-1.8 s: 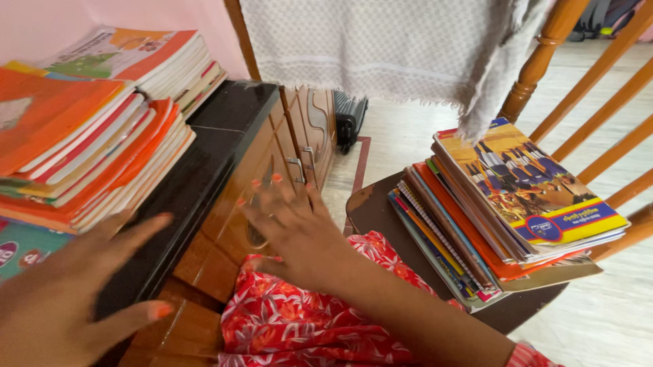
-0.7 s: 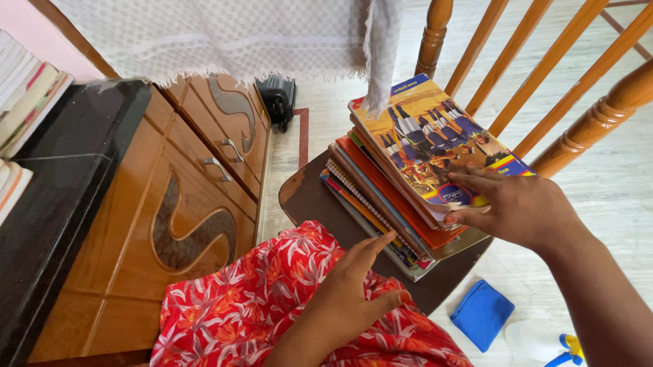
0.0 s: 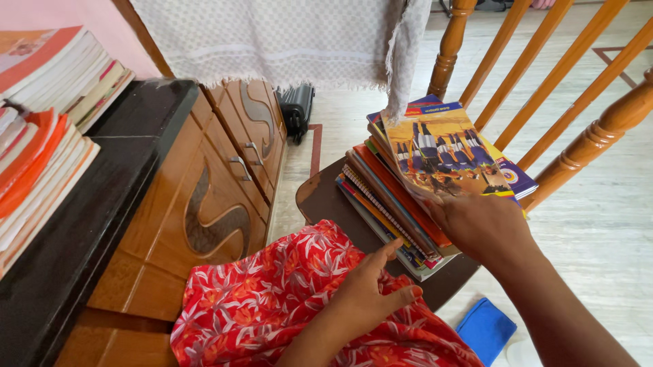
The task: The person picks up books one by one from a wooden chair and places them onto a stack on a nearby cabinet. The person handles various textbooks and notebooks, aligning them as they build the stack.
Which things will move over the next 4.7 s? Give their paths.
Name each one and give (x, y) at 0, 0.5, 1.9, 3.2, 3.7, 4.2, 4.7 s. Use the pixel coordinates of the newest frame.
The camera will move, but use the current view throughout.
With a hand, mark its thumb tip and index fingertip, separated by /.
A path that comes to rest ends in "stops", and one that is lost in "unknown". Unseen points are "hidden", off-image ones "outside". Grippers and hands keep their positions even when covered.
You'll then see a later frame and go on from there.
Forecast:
textbook with schoolgirls photo cover: (449, 163) (372, 207) (72, 366) outside outside outside outside
left hand: (420, 293)/(396, 238) (379, 264)/(375, 236) outside outside outside outside (197, 346)/(195, 277)
right hand: (430, 205)/(453, 219) (336, 250)/(334, 235) (238, 361)/(223, 316) outside outside outside (199, 252)/(197, 215)

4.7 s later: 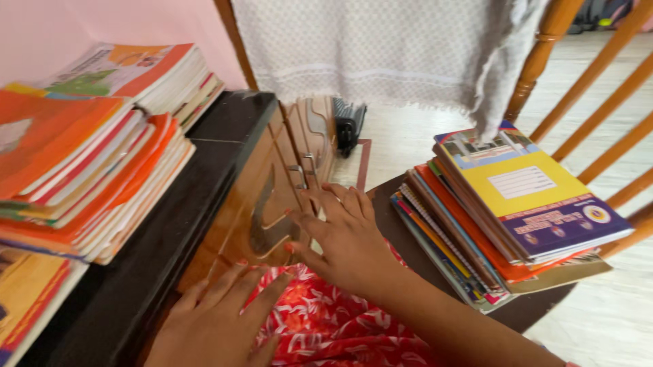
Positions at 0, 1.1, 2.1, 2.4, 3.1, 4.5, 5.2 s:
yellow and purple college notebook: (529, 189) (480, 204) (337, 249) (122, 299) (39, 316) outside outside
left hand: (279, 337)/(280, 272) (453, 245)/(404, 216) (286, 233)/(293, 198) (109, 231)/(100, 198) (42, 295)/outside (38, 337)/(28, 263) (70, 321)/(62, 258)
right hand: (293, 249)/(291, 215) (491, 248)/(513, 238) (428, 183)/(429, 156) (281, 263)/(266, 228) (106, 281)/(118, 258) (35, 337)/(26, 315) outside/(7, 309)

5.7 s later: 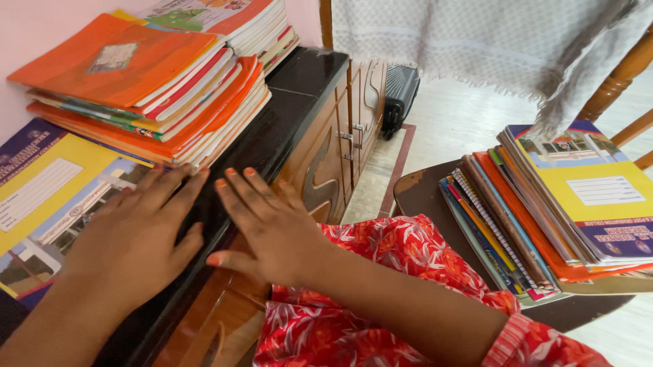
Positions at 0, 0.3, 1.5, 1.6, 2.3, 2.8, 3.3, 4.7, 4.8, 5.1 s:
yellow and purple college notebook: (597, 189) (597, 189) (632, 180) (634, 181) (590, 211) (598, 204) (566, 221) (73, 221) (43, 205) (28, 203)
left hand: (193, 230)/(194, 172) (311, 215)/(310, 147) (518, 247)/(518, 191) (519, 246)/(518, 191) (572, 274)/(552, 248) (536, 244)/(540, 235) (488, 244)/(511, 227) (103, 228)/(68, 155) (146, 270)/(127, 184) (123, 276)/(120, 202)
right hand: (214, 263)/(226, 184) (325, 202)/(349, 141) (593, 249)/(610, 238) (599, 251)/(612, 235) (566, 215)/(555, 229) (532, 234)/(518, 194) (607, 182)/outside (166, 228)/(191, 179) (157, 216)/(183, 161) (165, 203)/(178, 170)

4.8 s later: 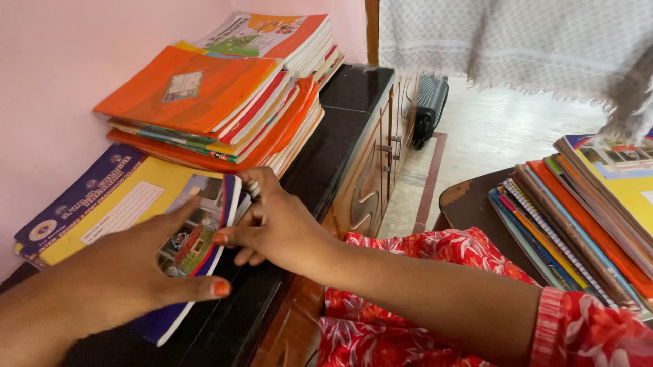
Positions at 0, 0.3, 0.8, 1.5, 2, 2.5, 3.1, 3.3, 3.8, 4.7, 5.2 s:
yellow and purple college notebook: (133, 224) (119, 221) (122, 223) (161, 203) stops
yellow and purple college notebook: (627, 189) (627, 189) (627, 189) (627, 189) (627, 189) (624, 210) (589, 216) (594, 218) (590, 274) (318, 294) (182, 286)
left hand: (213, 285)/(190, 202) (191, 291)/(184, 218) (188, 292)/(182, 216) (280, 269)/(282, 208) (488, 277)/(493, 215) (642, 281)/(578, 232) (565, 235)/(567, 233) (574, 233)/(571, 224) (588, 257)/(597, 256) (227, 231)/(239, 193) (124, 224)/(93, 170)
right hand: (227, 233)/(246, 180) (232, 220)/(244, 189) (242, 224)/(237, 200) (318, 261)/(308, 214) (557, 220)/(562, 182) outside (597, 253)/(602, 230) (578, 257)/(583, 212) outside (509, 314)/(464, 264) (296, 343)/(274, 284)

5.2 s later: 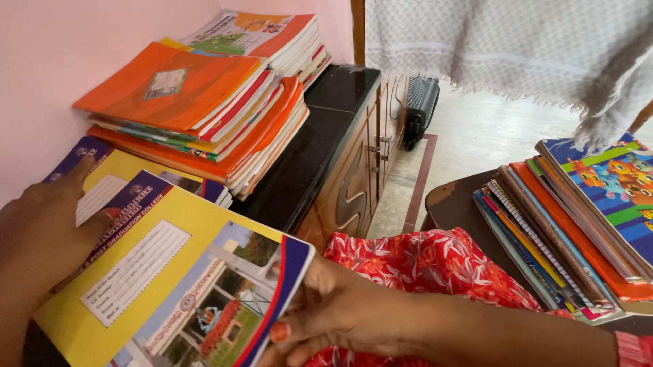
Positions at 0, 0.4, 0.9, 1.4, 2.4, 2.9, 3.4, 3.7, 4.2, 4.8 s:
yellow and purple college notebook: (168, 280) (115, 235) (105, 217) (106, 213) (109, 211) (160, 207) stops
blue Mystery of the Forest notebook: (617, 199) (617, 199) (617, 199) (617, 199) (617, 199) (617, 199) (617, 199) (617, 199) outside outside
left hand: (110, 219)/(77, 166) (190, 313)/(164, 247) (170, 277)/(158, 216) (167, 277)/(158, 207) (160, 267)/(193, 189) (230, 239)/(216, 187) (373, 273)/(349, 199) (495, 265)/(478, 198) (590, 281)/(554, 219) (542, 222)/(526, 214)
right hand: (276, 332)/(257, 276) (221, 265)/(226, 196) (233, 234)/(215, 161) (235, 210)/(216, 187) (243, 219)/(220, 190) (276, 274)/(264, 228) (479, 204)/(491, 162) (648, 207)/outside (648, 214)/outside (602, 241)/(630, 232)

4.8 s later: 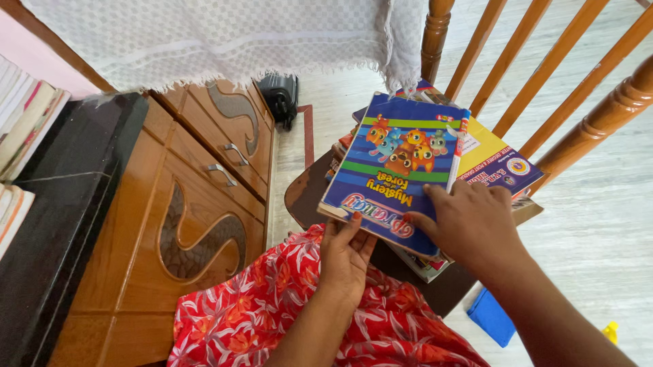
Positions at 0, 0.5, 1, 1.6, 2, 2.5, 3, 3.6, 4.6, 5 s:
blue Mystery of the Forest notebook: (396, 171) (384, 194) (339, 211) (277, 223) (142, 289) outside outside outside outside outside
left hand: (356, 215)/(352, 204) (341, 228)/(336, 211) (282, 254)/(287, 227) (132, 225)/(168, 209) outside outside outside outside outside outside
right hand: (408, 218)/(434, 194) (362, 249)/(372, 199) (382, 198)/(400, 143) (416, 195)/(394, 171) (285, 307)/(266, 242) outside outside outside outside outside

